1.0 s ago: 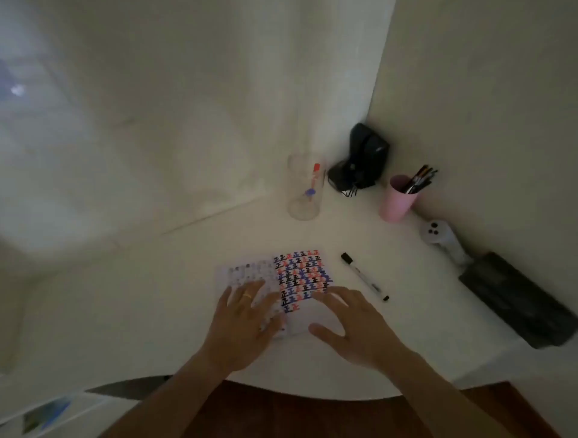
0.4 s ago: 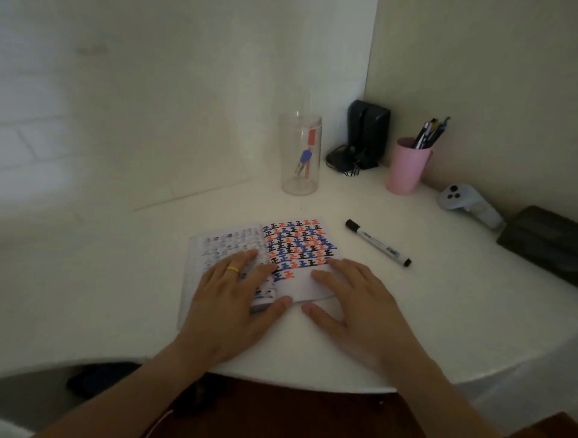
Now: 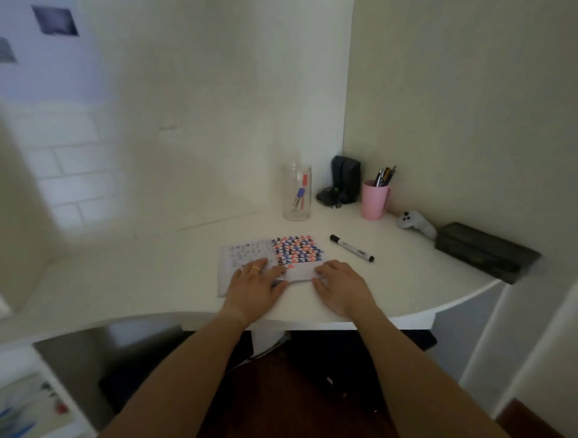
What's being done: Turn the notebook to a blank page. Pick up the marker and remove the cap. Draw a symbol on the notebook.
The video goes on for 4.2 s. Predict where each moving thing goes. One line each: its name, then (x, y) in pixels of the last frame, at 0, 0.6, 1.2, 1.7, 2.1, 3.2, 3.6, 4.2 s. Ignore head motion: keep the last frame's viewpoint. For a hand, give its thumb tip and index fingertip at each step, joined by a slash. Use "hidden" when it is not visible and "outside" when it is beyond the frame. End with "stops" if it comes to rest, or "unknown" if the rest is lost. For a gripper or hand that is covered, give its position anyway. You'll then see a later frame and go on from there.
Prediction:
white marker with black ends: (352, 248) (344, 244) (302, 220) (307, 223) (308, 216) (334, 243) (328, 246) (332, 248)
black marker cap: (334, 238) (333, 238) (286, 208) (285, 238) (285, 242) (283, 255) stops
left hand: (286, 281)/(281, 271) (285, 270)/(283, 266) (280, 238)/(275, 216) (285, 230)/(290, 231) (290, 226)/(284, 244) (285, 251)/(288, 251) stops
right hand: (316, 278)/(317, 270) (337, 247)/(341, 234) (297, 220)/(298, 216) (293, 222)/(288, 223) (293, 217)/(285, 229) (302, 254)/(301, 253) (295, 256)/(298, 255) (299, 260)/(299, 258)

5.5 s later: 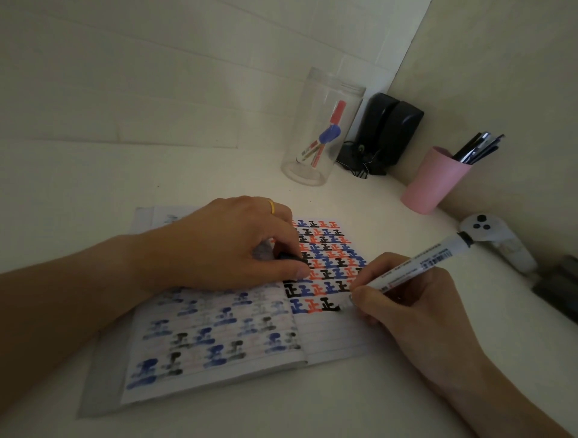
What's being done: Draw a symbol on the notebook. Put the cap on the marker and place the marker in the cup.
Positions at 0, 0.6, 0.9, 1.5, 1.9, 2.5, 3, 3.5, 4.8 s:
white marker with black ends: (406, 270) (381, 194) (365, 196) (353, 191) (346, 195) (349, 208) (323, 196) (331, 174) (326, 110)
black marker cap: (287, 256) (292, 221) (274, 171) (288, 189) (296, 179) (294, 194) (277, 161) (351, 109) (317, 70)
left hand: (317, 269)/(308, 263) (310, 236)/(309, 224) (267, 184)/(289, 162) (279, 204)/(287, 186) (278, 180)/(290, 186) (282, 193)/(288, 204) (277, 175)/(287, 168) (274, 174)/(275, 113) (282, 204)/(260, 187)
right hand: (351, 292)/(355, 296) (359, 173)/(360, 158) (351, 187)/(349, 181) (355, 194)/(337, 186) (356, 192)/(332, 186) (336, 208)/(328, 199) (342, 203)/(319, 185) (326, 186)/(351, 101) (328, 134)/(332, 136)

